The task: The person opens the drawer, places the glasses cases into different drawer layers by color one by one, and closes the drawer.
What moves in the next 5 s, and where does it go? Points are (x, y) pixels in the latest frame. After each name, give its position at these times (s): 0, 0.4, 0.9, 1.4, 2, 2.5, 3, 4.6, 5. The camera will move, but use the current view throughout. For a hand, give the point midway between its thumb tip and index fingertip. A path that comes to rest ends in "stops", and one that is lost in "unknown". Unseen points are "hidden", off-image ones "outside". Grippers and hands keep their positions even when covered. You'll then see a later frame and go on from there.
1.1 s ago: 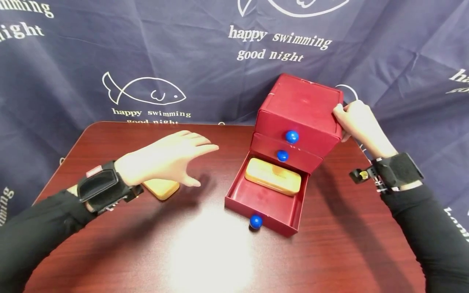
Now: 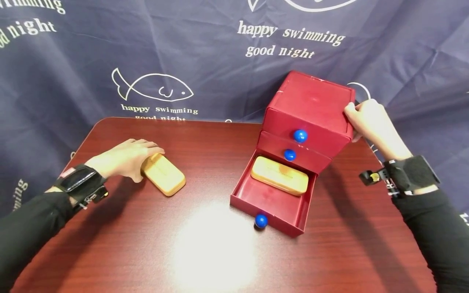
yellow glasses case: (160, 172) (161, 172) (164, 171) (165, 174) (168, 174) (168, 174) (178, 172) hidden (261, 184)
left hand: (148, 166) (149, 167) (152, 168) (152, 173) (150, 176) (149, 177) (160, 177) unknown

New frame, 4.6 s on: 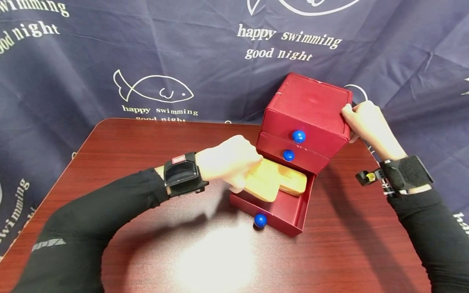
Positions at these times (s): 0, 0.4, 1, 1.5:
yellow glasses case: hidden (260, 183) (265, 188) (270, 192)

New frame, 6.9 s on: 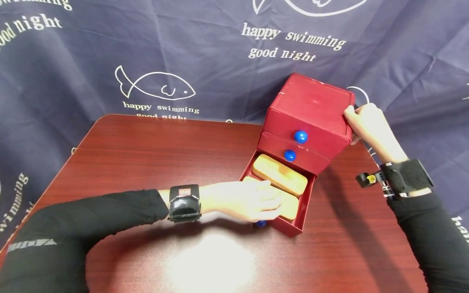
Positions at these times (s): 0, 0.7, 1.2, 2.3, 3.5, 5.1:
left hand: (270, 214) (260, 236) (260, 233) (266, 228) (268, 218) unknown

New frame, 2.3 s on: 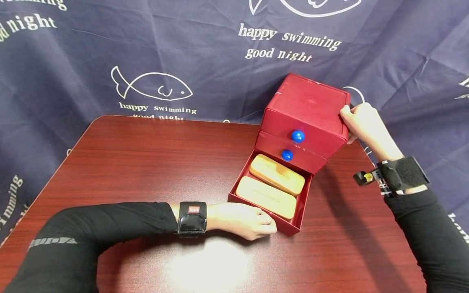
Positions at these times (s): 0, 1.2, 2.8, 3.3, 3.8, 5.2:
red drawer with blue knob: (270, 196) (271, 191) hidden (281, 169) (283, 166) (282, 163)
left hand: (264, 227) (266, 217) unknown

